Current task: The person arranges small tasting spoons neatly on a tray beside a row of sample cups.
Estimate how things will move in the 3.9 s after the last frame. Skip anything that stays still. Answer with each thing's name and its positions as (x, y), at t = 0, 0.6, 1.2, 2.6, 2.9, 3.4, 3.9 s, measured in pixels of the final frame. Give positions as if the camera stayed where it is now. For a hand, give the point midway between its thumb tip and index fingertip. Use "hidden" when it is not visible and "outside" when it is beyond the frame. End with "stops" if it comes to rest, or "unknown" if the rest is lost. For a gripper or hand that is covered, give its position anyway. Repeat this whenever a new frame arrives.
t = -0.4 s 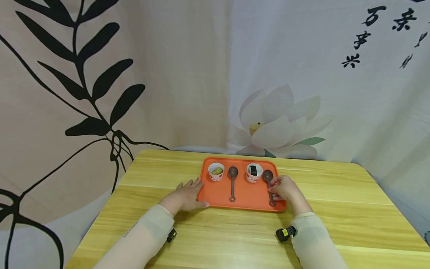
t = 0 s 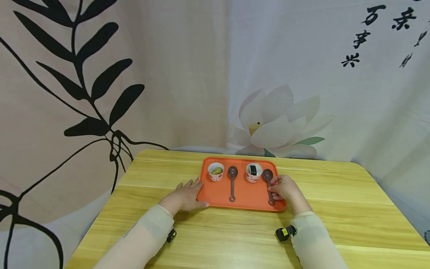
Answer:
right hand: (266, 186) (267, 187) (269, 186) (276, 186) (280, 186) (290, 186) (299, 182)

